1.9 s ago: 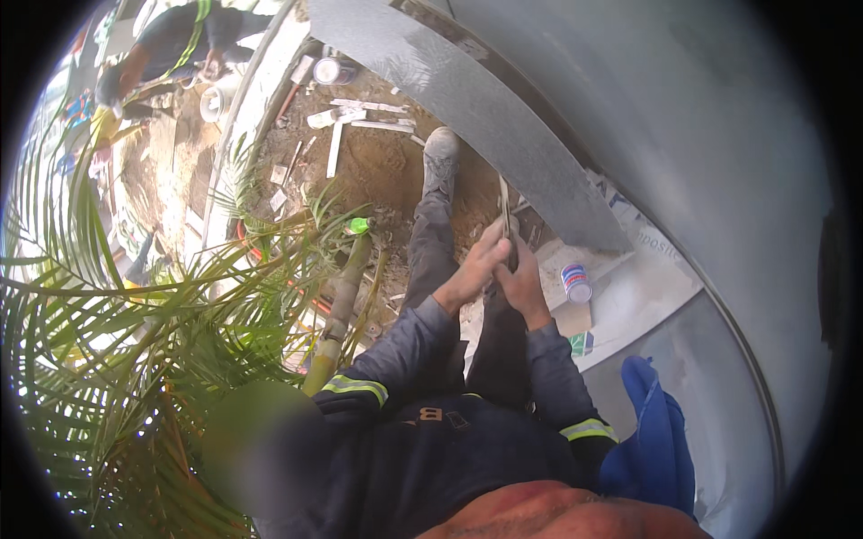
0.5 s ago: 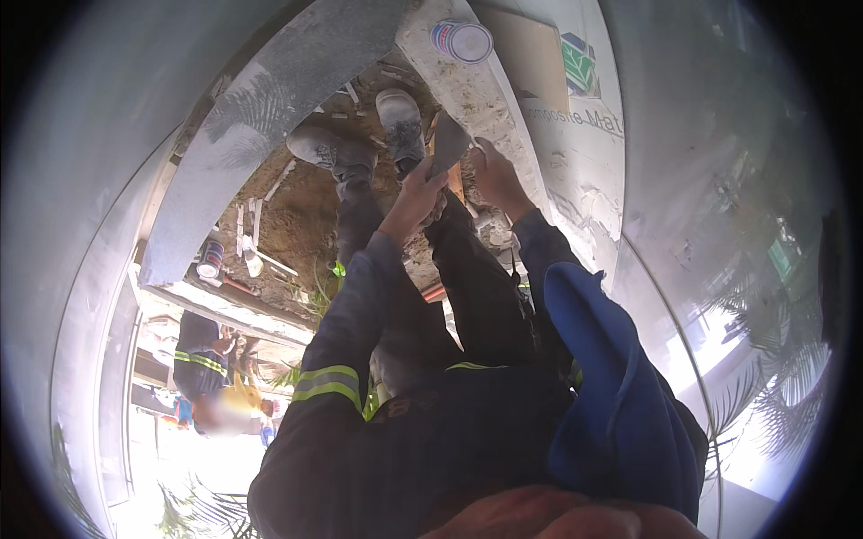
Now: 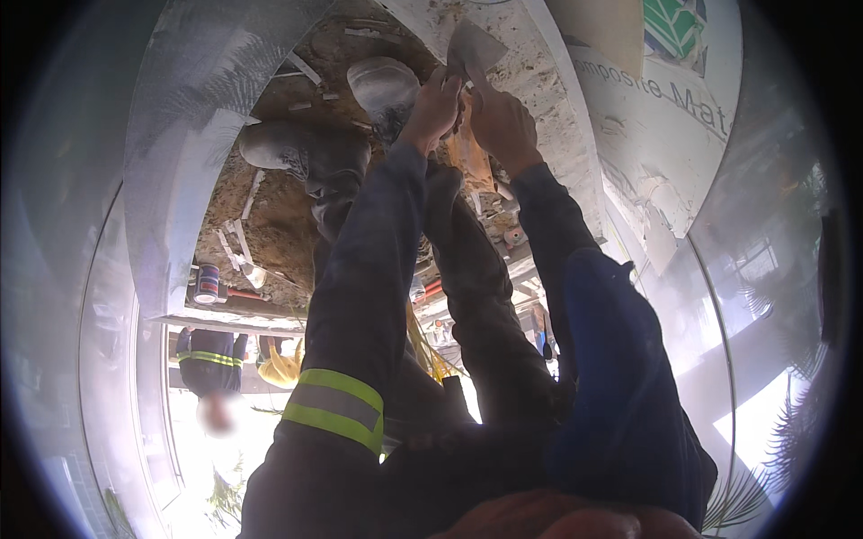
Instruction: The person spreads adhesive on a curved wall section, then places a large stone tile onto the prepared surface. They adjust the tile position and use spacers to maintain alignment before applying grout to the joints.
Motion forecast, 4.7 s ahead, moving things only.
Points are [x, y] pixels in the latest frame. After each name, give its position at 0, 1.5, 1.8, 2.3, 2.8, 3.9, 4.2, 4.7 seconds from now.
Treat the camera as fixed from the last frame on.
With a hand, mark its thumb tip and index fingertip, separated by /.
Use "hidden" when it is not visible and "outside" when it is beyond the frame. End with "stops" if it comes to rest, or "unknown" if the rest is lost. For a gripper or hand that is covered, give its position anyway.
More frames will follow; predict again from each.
wide putty knife: [468, 57] [469, 53] [470, 54] [468, 55] [462, 94] [162, 333] [152, 332] [163, 345]
narrow putty knife: [476, 74] [472, 71] [471, 65] [484, 79] [485, 122] [152, 277] [120, 272] [181, 350]
left hand: [458, 79]/[464, 84] [450, 80]/[455, 79] [451, 79]/[454, 78] [453, 79]/[451, 69] [463, 119]/[458, 108] [200, 326]/[179, 306] [193, 334]/[185, 315] [189, 332]/[176, 316]
right hand: [474, 96]/[472, 71] [471, 90]/[473, 64] [465, 81]/[474, 52] [483, 88]/[489, 63] [487, 129]/[486, 107] [157, 295]/[158, 263] [125, 293]/[139, 265] [180, 358]/[170, 335]

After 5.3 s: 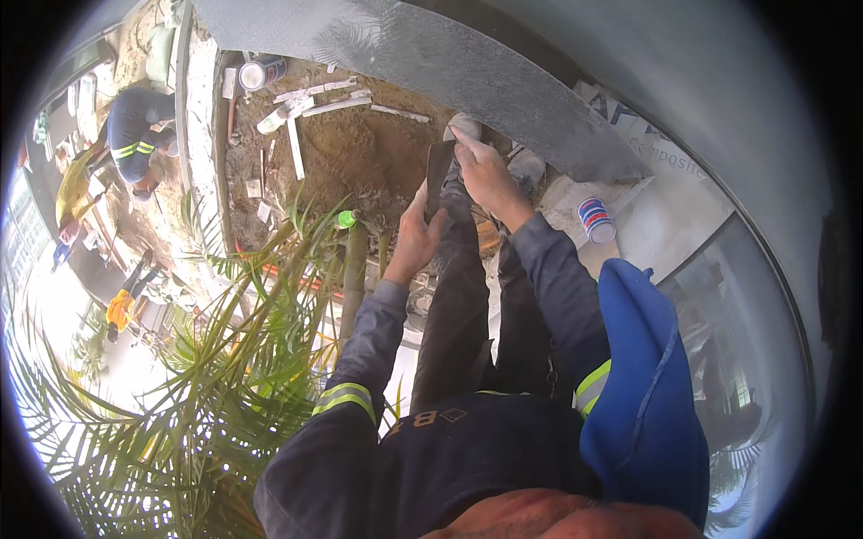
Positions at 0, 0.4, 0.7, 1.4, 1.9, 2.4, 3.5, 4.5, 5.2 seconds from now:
wide putty knife: [437, 172] [459, 172] [490, 173] [422, 81] [412, 50] stops
narrow putty knife: [453, 141] [530, 165] [545, 224] [529, 164] [489, 65] outside [396, 3] [448, 7] [390, 22]
blue adhesive can: [262, 71] [262, 71] [262, 71] [262, 71] [262, 71] [253, 79] [352, 34] [349, 32] [370, 25]
round metal can lid: [251, 77] [251, 77] [251, 77] [251, 77] [251, 77] [241, 87] [341, 33] [297, 35] [297, 35]
left hand: [441, 206]/[426, 175] [460, 215]/[457, 199] [486, 214]/[484, 191] [429, 85]/[416, 93] [314, 64]/[309, 67] [271, 76]/[231, 77] [366, 39]/[326, 17] [327, 55]/[290, 53] [392, 37]/[335, 23]
right hand: [447, 164]/[441, 141] [542, 165]/[522, 170] [529, 205]/[515, 226] [527, 184]/[531, 177] [483, 82]/[493, 72] outside [399, 13]/[403, 10] [444, 8]/[440, 5] [409, 24]/[406, 18]

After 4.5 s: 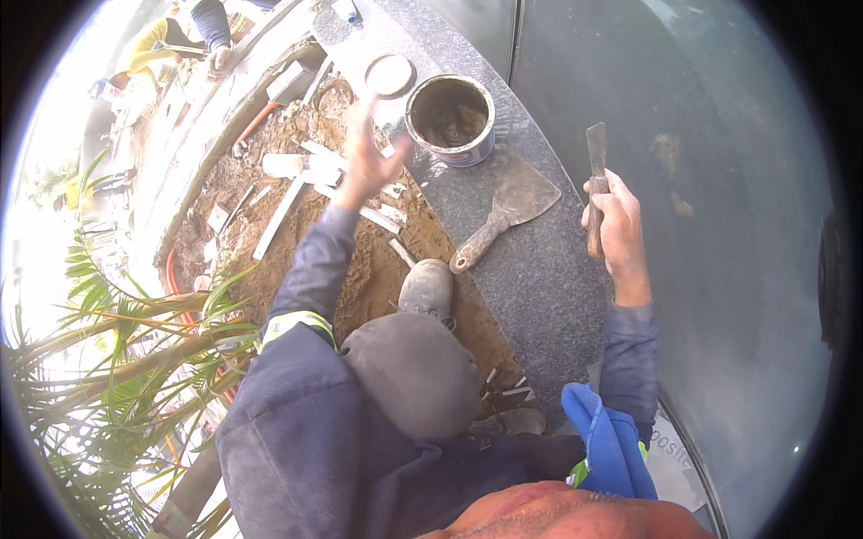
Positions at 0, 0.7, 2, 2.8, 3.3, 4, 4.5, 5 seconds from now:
narrow putty knife: [597, 182] [569, 135] [541, 142] [510, 156] hidden hidden hidden hidden
blue adhesive can: [452, 121] [496, 128] [437, 106] [453, 127] [447, 117] [469, 127] [474, 121] [483, 152]
left hand: [403, 130]/[365, 88] [505, 168]/[463, 80] [449, 145]/[395, 73] [460, 144]/[416, 85] [485, 173]/[476, 100] [490, 190]/[480, 108] [488, 176]/[475, 101] [492, 190]/[493, 116]
right hand: [597, 179]/[585, 171] [592, 164]/[596, 152] [572, 161]/[572, 161] [524, 169]/[529, 165] [525, 182]/[531, 173] [524, 204]/[529, 202] [523, 190]/[524, 188] [538, 192]/[534, 185]

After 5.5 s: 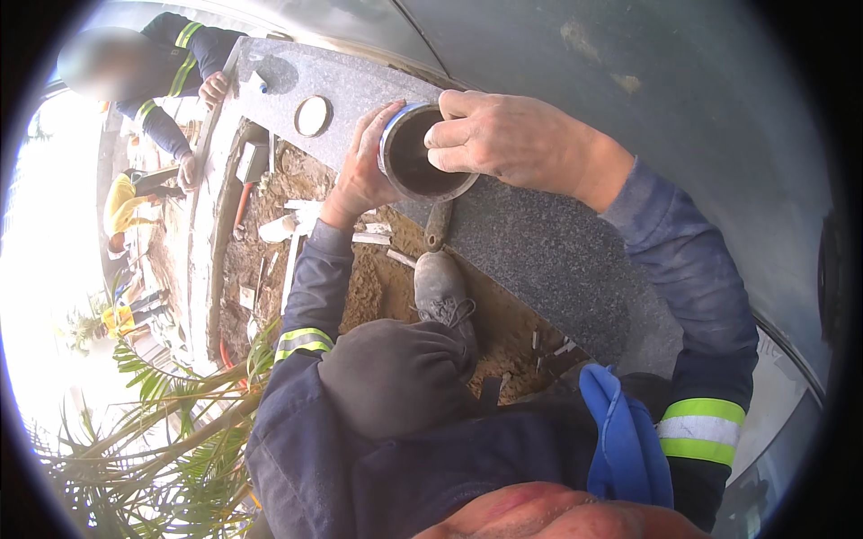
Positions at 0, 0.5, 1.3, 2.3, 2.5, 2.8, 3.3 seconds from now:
wide putty knife: [438, 220] [438, 220] [438, 220] [438, 220] [438, 220] [429, 168] [457, 154]
narrow putty knife: hidden [447, 144] [447, 122] [503, 60] [491, 68] [510, 126] [544, 110]
blue adhesive can: [421, 152] [429, 139] [372, 135] [303, 197] stops
left hand: [429, 180]/[398, 105] [427, 165]/[402, 99] [395, 167]/[330, 121] [360, 209]/[331, 217] [434, 207]/[402, 193] [438, 208]/[421, 191] [456, 188]/[439, 157]
right hand: [466, 151]/[447, 150] [464, 150]/[459, 134] [487, 110]/[479, 125] [563, 69]/[533, 74] [532, 91]/[509, 88] [542, 143]/[530, 117] [580, 137]/[564, 109]

